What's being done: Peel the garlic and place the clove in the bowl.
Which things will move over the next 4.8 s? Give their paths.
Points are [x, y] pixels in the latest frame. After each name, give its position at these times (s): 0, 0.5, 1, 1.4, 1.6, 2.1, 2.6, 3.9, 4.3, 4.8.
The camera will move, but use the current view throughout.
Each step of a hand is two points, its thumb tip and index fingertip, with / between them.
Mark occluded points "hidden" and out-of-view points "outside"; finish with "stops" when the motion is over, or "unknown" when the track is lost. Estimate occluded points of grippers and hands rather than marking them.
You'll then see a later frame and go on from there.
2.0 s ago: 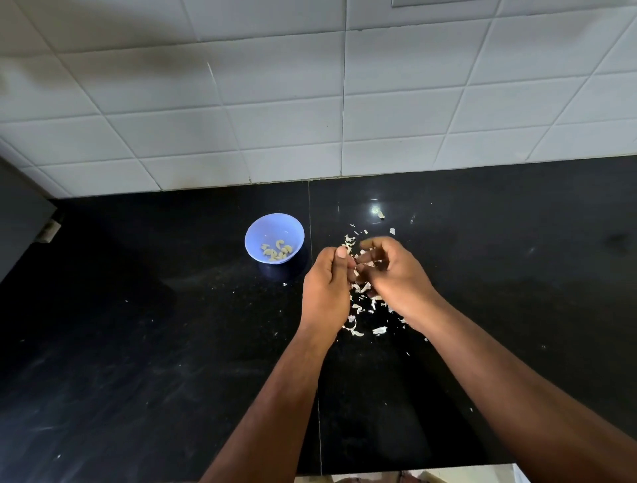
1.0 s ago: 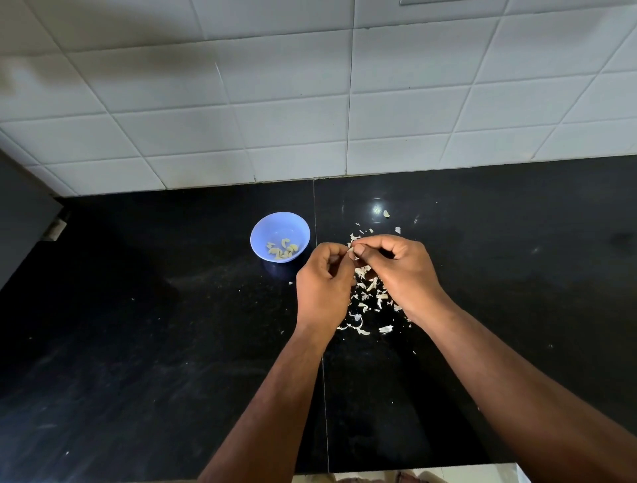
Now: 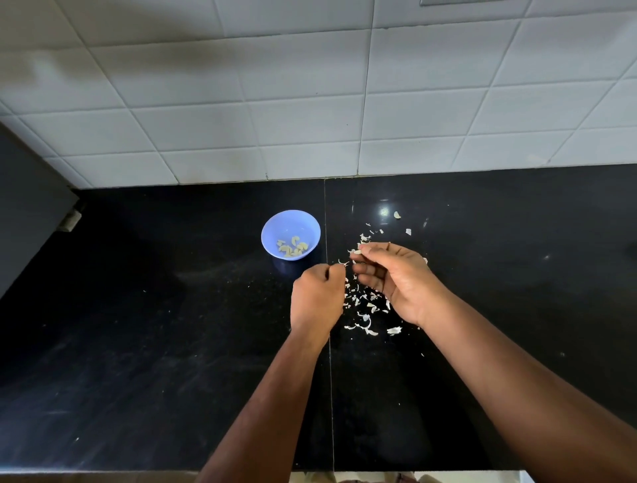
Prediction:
small garlic clove: hidden hidden hidden hidden hidden hidden [380, 278] [396, 260] [394, 255] [373, 255]
left hand: [335, 268]/[336, 290] [307, 280]/[319, 275] [373, 295]/[366, 291] [368, 280]/[364, 274] [370, 280]/[367, 275] [362, 275]/[361, 272] [372, 277]/[375, 275] [393, 259]/[396, 263] [392, 259]/[394, 262] [366, 259]/[376, 265]
right hand: [362, 251]/[358, 250] [306, 231]/[302, 224] [380, 264]/[390, 271] [388, 298]/[384, 296] [397, 291]/[394, 295] [382, 284]/[377, 284] [387, 280]/[386, 262] [402, 262]/[400, 258] [401, 258]/[397, 252] [380, 257]/[370, 260]

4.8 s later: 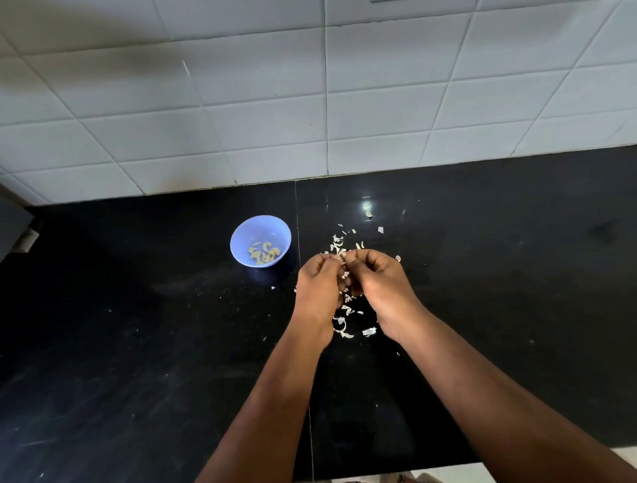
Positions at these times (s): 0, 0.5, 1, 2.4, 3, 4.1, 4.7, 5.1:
small garlic clove: [342, 258] [345, 260] [347, 264] [323, 260] [294, 248] hidden hidden hidden
left hand: [336, 263]/[346, 268] [344, 262]/[346, 261] [340, 262]/[340, 265] [314, 258]/[322, 284] [272, 259]/[284, 273] [358, 313]/[357, 315] [328, 285]/[328, 285] [341, 268]/[343, 267]
right hand: [350, 259]/[340, 263] [352, 263]/[345, 256] [356, 268]/[359, 267] [329, 261]/[326, 263] [298, 246]/[299, 247] [360, 274]/[368, 275] [361, 261]/[353, 261] [391, 230]/[386, 232]

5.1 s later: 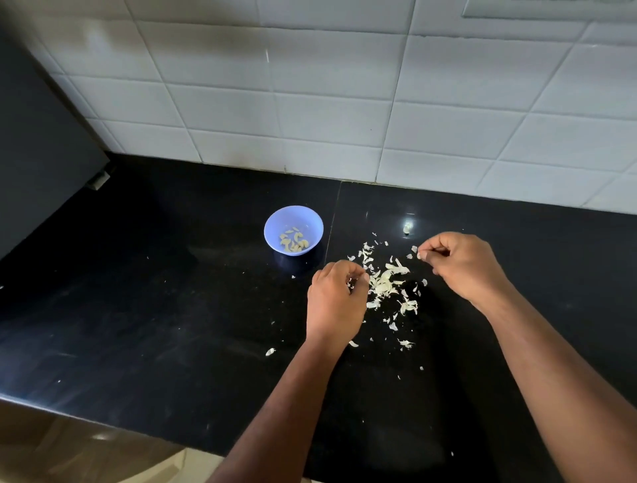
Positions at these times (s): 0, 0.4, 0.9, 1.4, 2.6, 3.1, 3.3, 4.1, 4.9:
small garlic clove: hidden hidden hidden hidden hidden [383, 268] [379, 268] [374, 273] [361, 266]
left hand: [363, 275]/[365, 275] [372, 273]/[375, 269] [379, 272]/[381, 272] [361, 296]/[368, 296] [369, 268]/[371, 272] [381, 268]/[383, 275] [377, 270]/[380, 274] [373, 275]/[376, 279] [358, 262]/[362, 276]
right hand: [424, 251]/[418, 251] [418, 267]/[414, 268] [386, 272]/[376, 274] [391, 278]/[388, 279] [431, 271]/[422, 272] [388, 273]/[386, 265] [383, 271]/[380, 263] [378, 271]/[372, 278] [363, 270]/[361, 259]

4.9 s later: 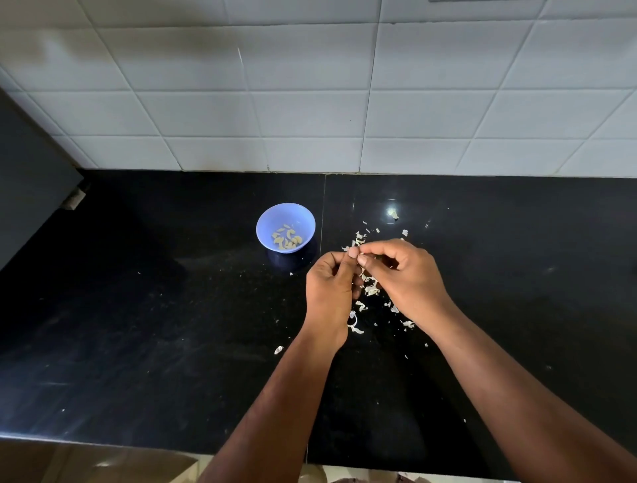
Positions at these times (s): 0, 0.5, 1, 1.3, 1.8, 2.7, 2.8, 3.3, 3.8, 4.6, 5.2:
small garlic clove: [358, 254] [360, 249] [360, 249] [357, 249] [366, 246] [356, 253] [348, 251] [288, 225] hidden hidden hidden
left hand: [355, 250]/[360, 264] [355, 252]/[365, 256] [360, 257]/[365, 255] [352, 258]/[361, 255] [339, 266]/[351, 270] [352, 256]/[354, 253] [341, 254]/[342, 253] [307, 267]/[298, 266] [325, 269]/[330, 263] [326, 254]/[335, 281] [370, 264]/[373, 264]
right hand: [362, 257]/[358, 247] [369, 247]/[363, 245] [369, 252]/[362, 243] [368, 254]/[359, 246] [367, 245]/[359, 255] [357, 259]/[355, 254] [352, 253]/[349, 249] [305, 219]/[291, 217] [383, 233]/[377, 232] [396, 262]/[390, 259] [379, 261]/[376, 269]

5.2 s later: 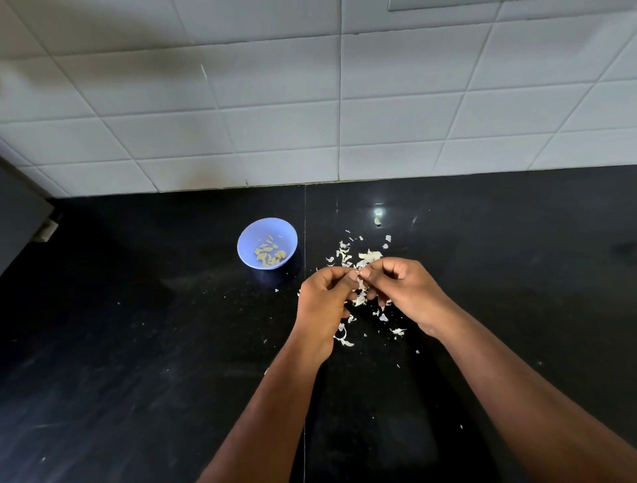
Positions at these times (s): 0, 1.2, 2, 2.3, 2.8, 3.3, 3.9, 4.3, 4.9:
small garlic clove: hidden [377, 265] [357, 263] [358, 256] [356, 265] [355, 261] [354, 262] [354, 270] [359, 258]
left hand: [354, 275]/[357, 275] [350, 262]/[354, 263] [352, 267]/[362, 271] [330, 273]/[341, 278] [354, 264]/[356, 267] [350, 263]/[353, 265] [348, 262]/[348, 262] [353, 272]/[352, 274] [350, 270]/[348, 272]
right hand: [362, 271]/[360, 280] [380, 263]/[376, 267] [362, 267]/[355, 260] [362, 257]/[357, 251] [359, 269]/[357, 262] [361, 260]/[353, 264] [363, 261]/[357, 258] [361, 270]/[354, 266] [366, 260]/[360, 258]

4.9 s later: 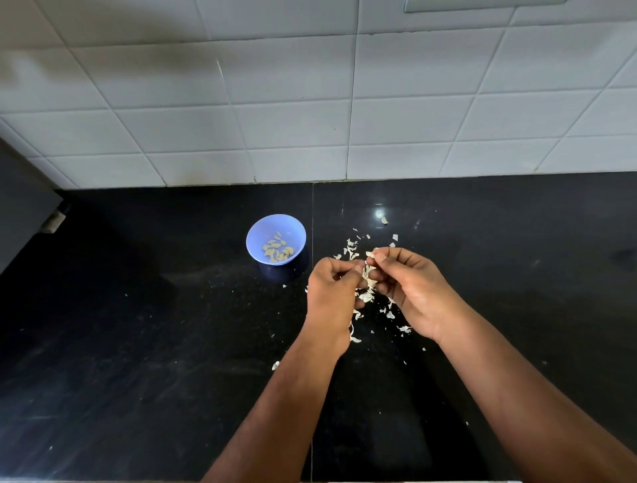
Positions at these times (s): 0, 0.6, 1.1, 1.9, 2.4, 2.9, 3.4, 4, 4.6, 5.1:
small garlic clove: [369, 255] [370, 258] [366, 259] [353, 263] [349, 262] [346, 260] [340, 263] [304, 260] [286, 246] hidden
left hand: [360, 267]/[358, 269] [367, 259]/[365, 261] [362, 259]/[369, 265] [345, 259]/[356, 273] [335, 258]/[343, 271] [338, 261]/[347, 266] [333, 255]/[341, 278] [291, 260]/[304, 273] [257, 259]/[275, 275] [268, 261]/[277, 296]
right hand: [376, 257]/[371, 255] [375, 258]/[373, 230] [372, 261]/[371, 250] [360, 264]/[354, 258] [356, 266]/[349, 261] [351, 264]/[343, 263] [344, 268]/[336, 267] [309, 260]/[303, 260] [293, 246]/[280, 241] [289, 229]/[280, 229]

